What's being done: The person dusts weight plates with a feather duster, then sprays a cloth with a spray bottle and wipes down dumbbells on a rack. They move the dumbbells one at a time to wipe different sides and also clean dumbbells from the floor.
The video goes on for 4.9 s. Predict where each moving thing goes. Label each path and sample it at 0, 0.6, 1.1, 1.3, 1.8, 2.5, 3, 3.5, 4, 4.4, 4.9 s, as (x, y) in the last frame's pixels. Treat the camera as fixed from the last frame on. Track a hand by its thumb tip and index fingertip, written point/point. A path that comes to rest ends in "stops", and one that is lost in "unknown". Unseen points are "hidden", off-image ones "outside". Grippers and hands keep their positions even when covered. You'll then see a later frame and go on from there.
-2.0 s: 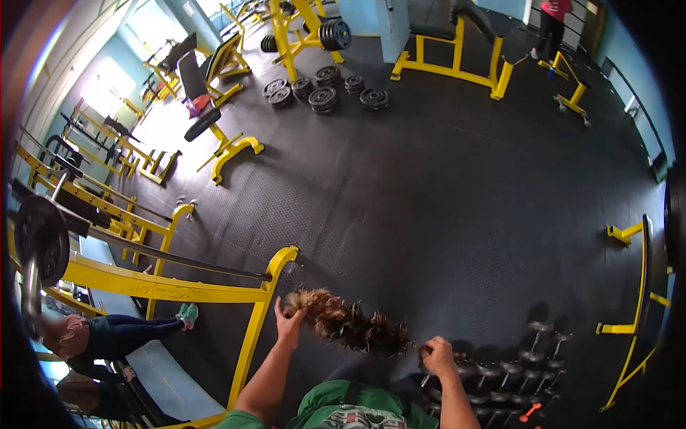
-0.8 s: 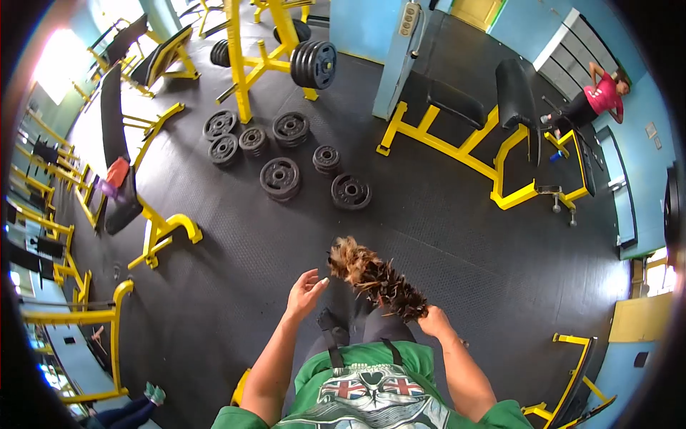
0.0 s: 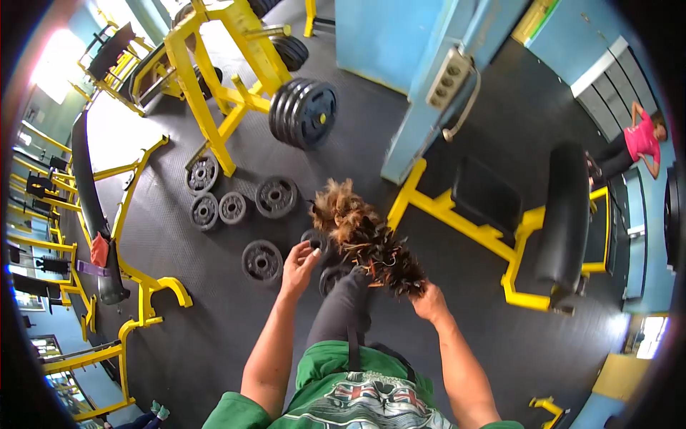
brown feather duster: (370, 240) (273, 29) (306, 55) (286, 69) (316, 67) (334, 78) (345, 116) (292, 121) (344, 108) (326, 125) (337, 103)
left hand: (315, 254)/(309, 243) (256, 88)/(253, 93) (240, 83)/(236, 91) (242, 72)/(240, 81) (258, 76)/(259, 86) (300, 92)/(293, 81) (300, 99)/(294, 85) (279, 96)/(268, 87) (290, 88)/(284, 82) (288, 90)/(283, 84) (321, 89)/(311, 84)
right hand: (409, 291)/(412, 283) (313, 55)/(312, 54) (328, 75)/(328, 76) (313, 78)/(314, 81) (329, 85)/(332, 88) (351, 93)/(351, 93) (352, 126)/(353, 130) (326, 131)/(325, 133) (318, 121)/(313, 127) (299, 139)/(294, 145) (318, 114)/(316, 117)

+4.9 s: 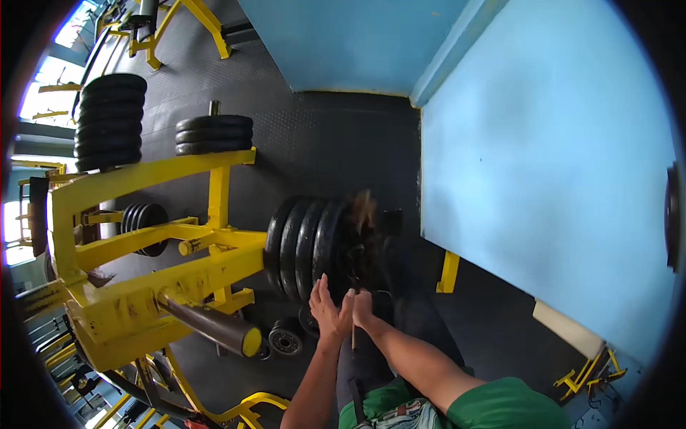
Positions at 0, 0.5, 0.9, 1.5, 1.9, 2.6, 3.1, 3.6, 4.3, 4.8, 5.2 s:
brown feather duster: (359, 241) (330, 163) (281, 124) (109, 230) (139, 157) (217, 145) (256, 164) (276, 115) (225, 103) (196, 107) (262, 94)
left hand: (351, 294)/(324, 276) (340, 205)/(314, 210) (285, 203)/(265, 220) (235, 201)/(215, 217) (138, 197)/(146, 217) (225, 148)/(239, 157) (270, 185)/(273, 192) (272, 180)/(275, 186) (199, 160)/(196, 173) (190, 122)/(185, 134) (190, 128)/(190, 136)
right hand: (349, 287)/(348, 289) (376, 199)/(380, 200) (372, 142)/(367, 139) (158, 110)/(133, 123) (175, 62)/(159, 76) (244, 111)/(249, 109) (285, 170)/(292, 169) (299, 121)/(306, 122) (245, 117)/(248, 119) (219, 100)/(225, 102) (279, 81)/(291, 81)

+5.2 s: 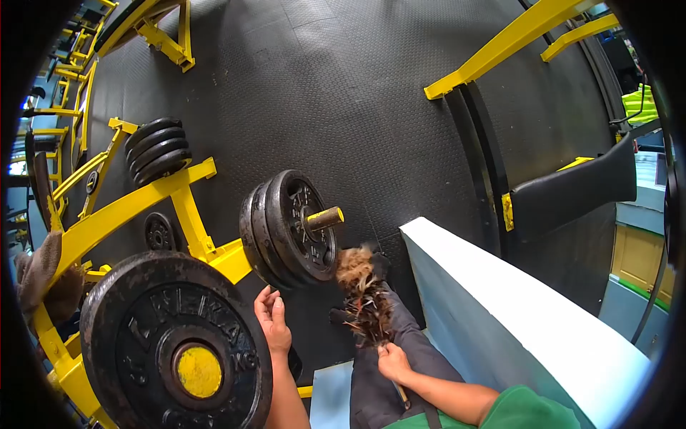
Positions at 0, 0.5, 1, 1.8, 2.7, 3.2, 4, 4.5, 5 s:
brown feather duster: (368, 300) (323, 180) (289, 170) (198, 382) hidden (70, 273) (127, 275) (124, 271) (173, 172)
left hand: (278, 301)/(271, 289) (279, 306)/(271, 295) (296, 306)/(270, 292) outside outside outside (60, 344)/(67, 344) (56, 334)/(70, 356) (91, 330)/(100, 383)
right hand: (378, 344)/(383, 348) (372, 228)/(370, 224) (348, 192)/(354, 191) outside unknown

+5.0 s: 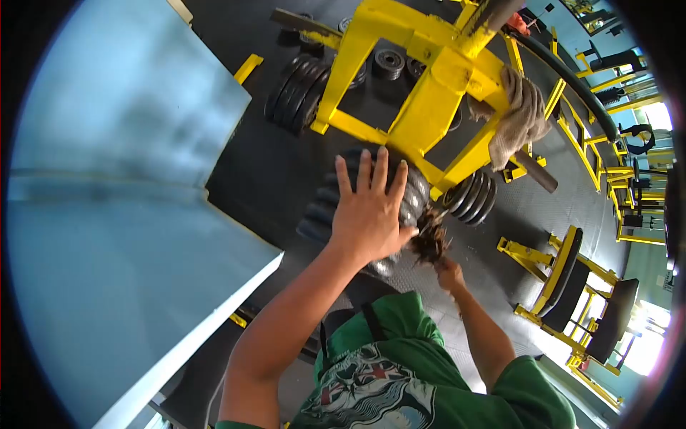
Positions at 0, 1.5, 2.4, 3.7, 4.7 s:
brown feather duster: (431, 236) (482, 183) (480, 205) (475, 210) (523, 224)
left hand: (411, 227)/(404, 162) (423, 222)/(411, 174) (469, 260)/(463, 236) (473, 237)/(453, 227) (487, 238)/(467, 226)
right hand: (436, 266)/(435, 265) (478, 254)/(476, 249) (514, 240)/(512, 225) (480, 258)/(479, 257) (534, 261)/(533, 259)

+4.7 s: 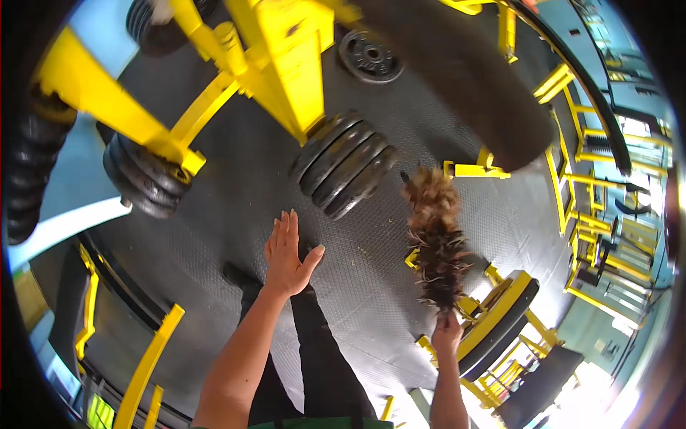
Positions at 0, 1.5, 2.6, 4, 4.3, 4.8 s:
brown feather duster: (438, 245) (346, 238) (432, 245) hidden hidden outside
right hand: (437, 315)/(438, 309) (382, 266)/(378, 265) (408, 284)/(405, 290) unknown

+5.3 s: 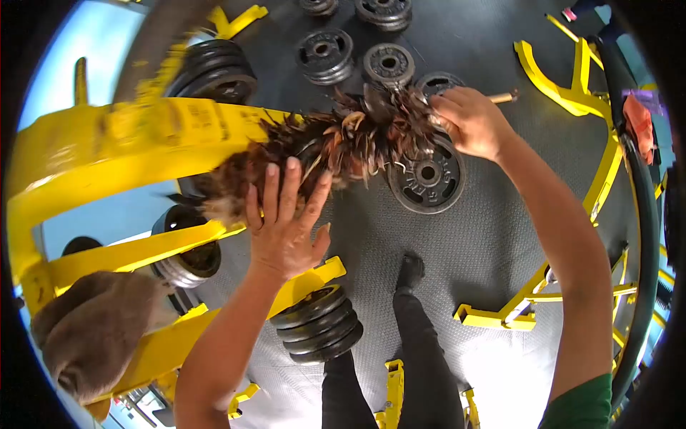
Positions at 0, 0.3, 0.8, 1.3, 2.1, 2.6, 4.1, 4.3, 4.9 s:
brown feather duster: (332, 145) (371, 144) (419, 149) (397, 146) (426, 92) (435, 168) (53, 348) hidden hidden
left hand: (320, 229)/(326, 177) (341, 213)/(344, 168) (360, 203)/(365, 166) (355, 210)/(342, 172) (221, 257)/(118, 210) (264, 357)/(153, 287) unknown
right hand: (438, 119)/(439, 112) (444, 124)/(445, 122) (462, 141)/(461, 138) (430, 182)/(429, 182) (490, 153)/(490, 151) (424, 227)/(420, 233) outside unknown

